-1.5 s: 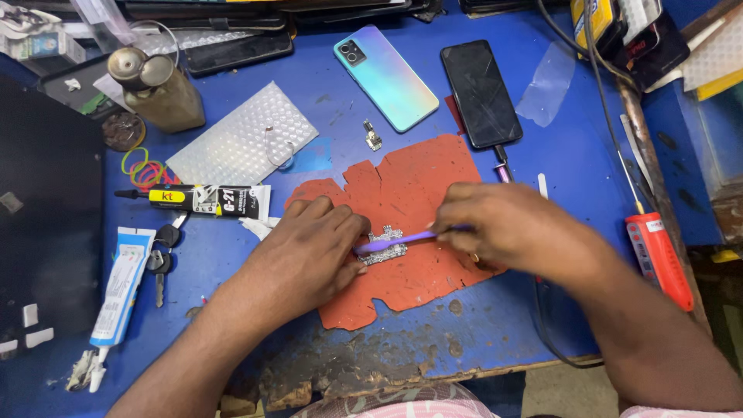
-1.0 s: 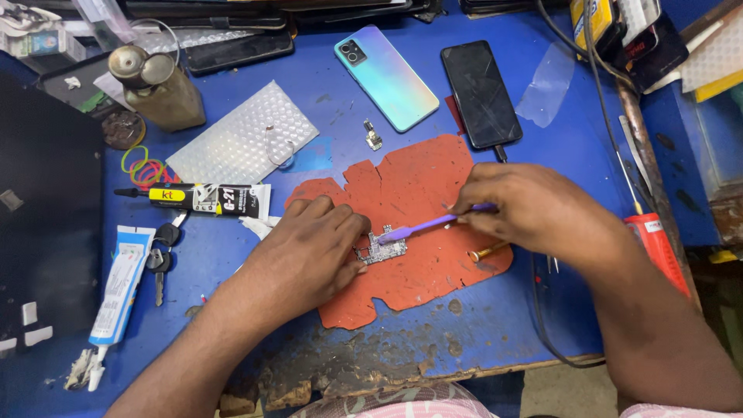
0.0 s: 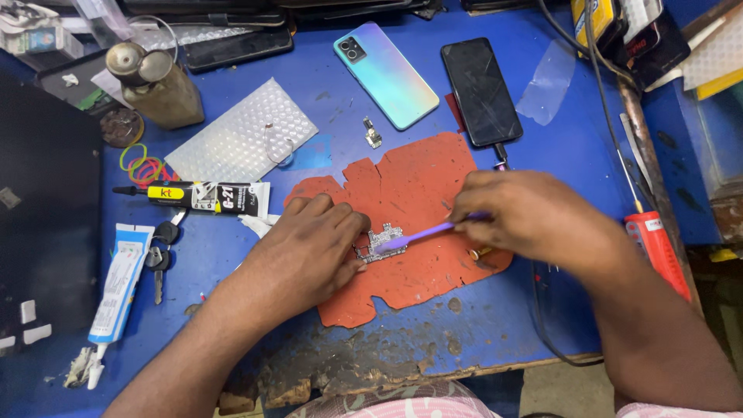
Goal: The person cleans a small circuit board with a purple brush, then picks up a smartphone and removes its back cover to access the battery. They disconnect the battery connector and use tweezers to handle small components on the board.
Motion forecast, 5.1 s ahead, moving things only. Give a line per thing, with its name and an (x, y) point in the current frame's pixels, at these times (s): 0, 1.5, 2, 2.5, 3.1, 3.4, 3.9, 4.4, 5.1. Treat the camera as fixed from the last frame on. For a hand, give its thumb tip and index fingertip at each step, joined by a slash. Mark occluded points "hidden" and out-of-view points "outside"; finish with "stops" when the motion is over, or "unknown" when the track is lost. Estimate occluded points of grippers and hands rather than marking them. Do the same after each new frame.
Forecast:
purple toothbrush: (430, 232) (429, 223) (405, 234) (427, 230) (402, 234) (418, 228) (405, 237) (437, 223) (432, 224)
right hand: (467, 233)/(458, 223) (458, 227)/(451, 216) (448, 243)/(443, 231) (460, 231)/(452, 220) (447, 244)/(435, 232) (453, 234)/(443, 220) (447, 245)/(437, 231) (464, 226)/(457, 209) (461, 229)/(453, 216)

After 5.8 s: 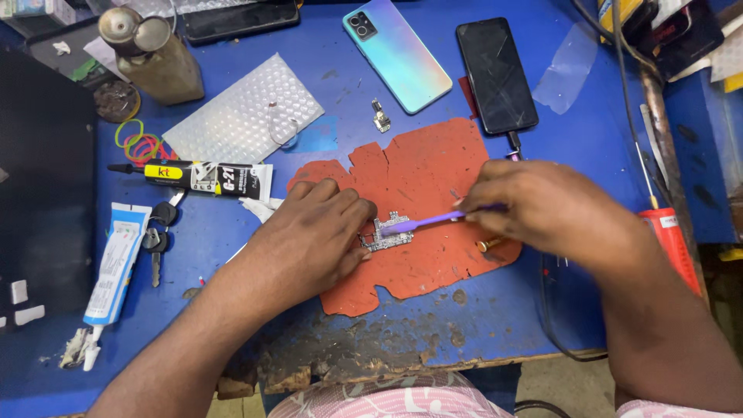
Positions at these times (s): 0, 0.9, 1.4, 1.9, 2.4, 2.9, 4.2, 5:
purple toothbrush: (437, 218) (438, 189) (376, 153) (421, 208) (417, 217) (410, 224) (394, 234) (426, 212)
left hand: (359, 257)/(366, 217) (369, 268)/(366, 224) (370, 246)/(358, 230) (356, 236)/(356, 223) (357, 266)/(382, 222) (370, 270)/(371, 224) (351, 249)/(366, 230) (350, 249)/(366, 227)
right hand: (472, 223)/(461, 211) (458, 197)/(458, 180) (402, 165)/(402, 151) (457, 188)/(456, 179) (432, 202)/(446, 180) (425, 213)/(443, 185) (416, 222)/(439, 201) (441, 201)/(453, 183)

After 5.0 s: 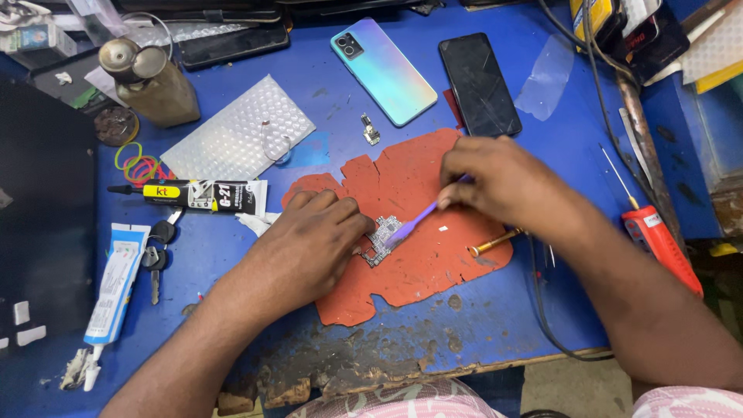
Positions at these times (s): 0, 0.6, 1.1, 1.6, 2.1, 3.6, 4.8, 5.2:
purple toothbrush: (423, 215) (409, 230) (426, 206) (400, 237) (418, 211) (412, 214) (406, 220) (416, 211)
right hand: (437, 204)/(447, 186) (435, 219)/(443, 202) (448, 191)/(456, 181) (427, 224)/(435, 211) (437, 201)/(452, 187) (433, 201)/(441, 190) (429, 209)/(436, 196) (437, 200)/(444, 187)

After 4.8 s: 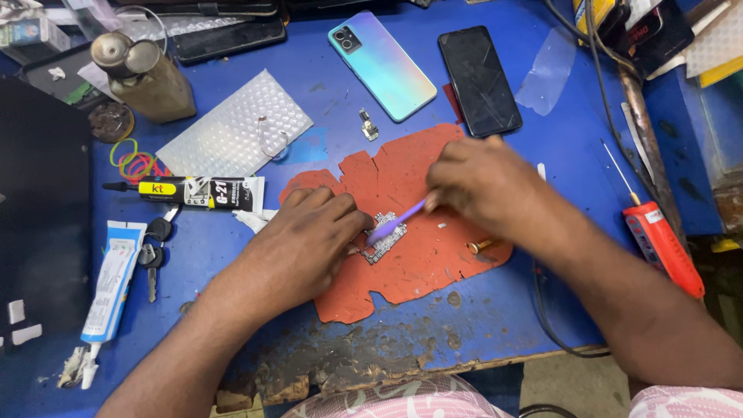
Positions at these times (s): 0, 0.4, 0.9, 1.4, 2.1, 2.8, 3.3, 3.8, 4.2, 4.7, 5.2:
purple toothbrush: (406, 216) (416, 207) (402, 224) (417, 207) (421, 205) (419, 205) (422, 219) (425, 202) (418, 206) (399, 228) (423, 205)
right hand: (430, 204)/(437, 191) (437, 195)/(444, 182) (431, 212)/(434, 203) (440, 197)/(444, 184) (443, 192)/(449, 182) (449, 191)/(442, 179) (447, 205)/(448, 184) (444, 198)/(455, 181) (435, 202)/(449, 183) (423, 223)/(440, 201) (440, 199)/(451, 183)

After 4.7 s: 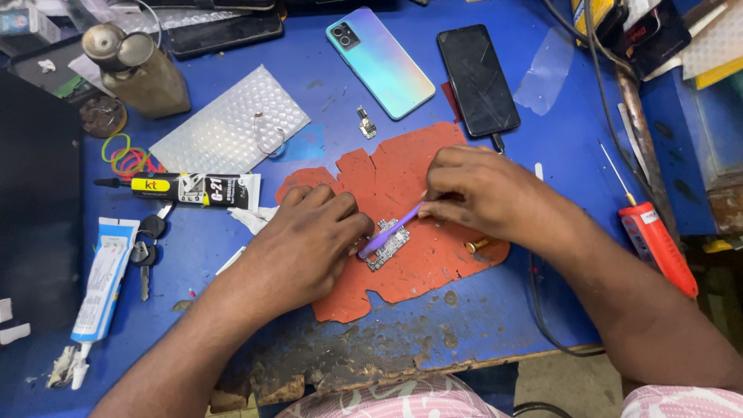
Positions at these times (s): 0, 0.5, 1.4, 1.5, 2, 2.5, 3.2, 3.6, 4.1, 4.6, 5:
purple toothbrush: (399, 224) (425, 201) (398, 225) (419, 207) (414, 210) (413, 217) (420, 213) (431, 206) (406, 231) (435, 212) (427, 216)
right hand: (424, 219)/(441, 197) (441, 195)/(453, 179) (426, 218)/(444, 195) (439, 202)/(454, 183) (434, 207)/(450, 188) (433, 215)/(440, 194) (439, 213)/(446, 192) (448, 202)/(466, 184) (431, 230)/(448, 211) (453, 204)/(468, 186) (447, 211)/(458, 194)

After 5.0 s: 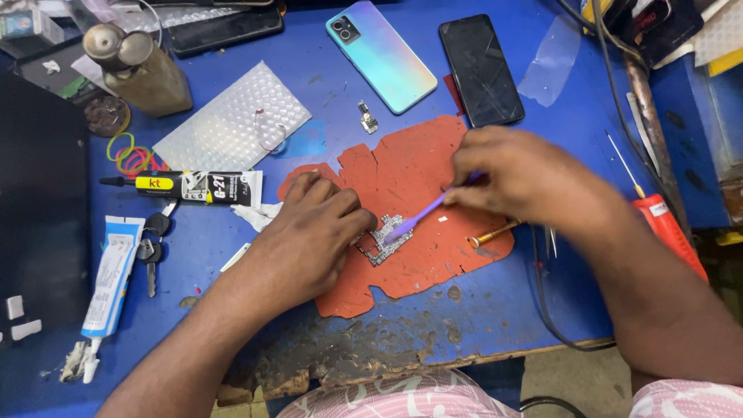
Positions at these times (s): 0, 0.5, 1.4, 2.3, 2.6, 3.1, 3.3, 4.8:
purple toothbrush: (428, 209) (400, 234) (435, 200) (412, 211) (412, 210) (433, 198) (409, 218) (437, 201)
right hand: (449, 203)/(460, 186) (426, 230)/(443, 213) (453, 195)/(468, 176) (437, 210)/(451, 189) (438, 208)/(451, 187) (454, 198)/(466, 177) (439, 214)/(450, 193) (458, 197)/(472, 178)

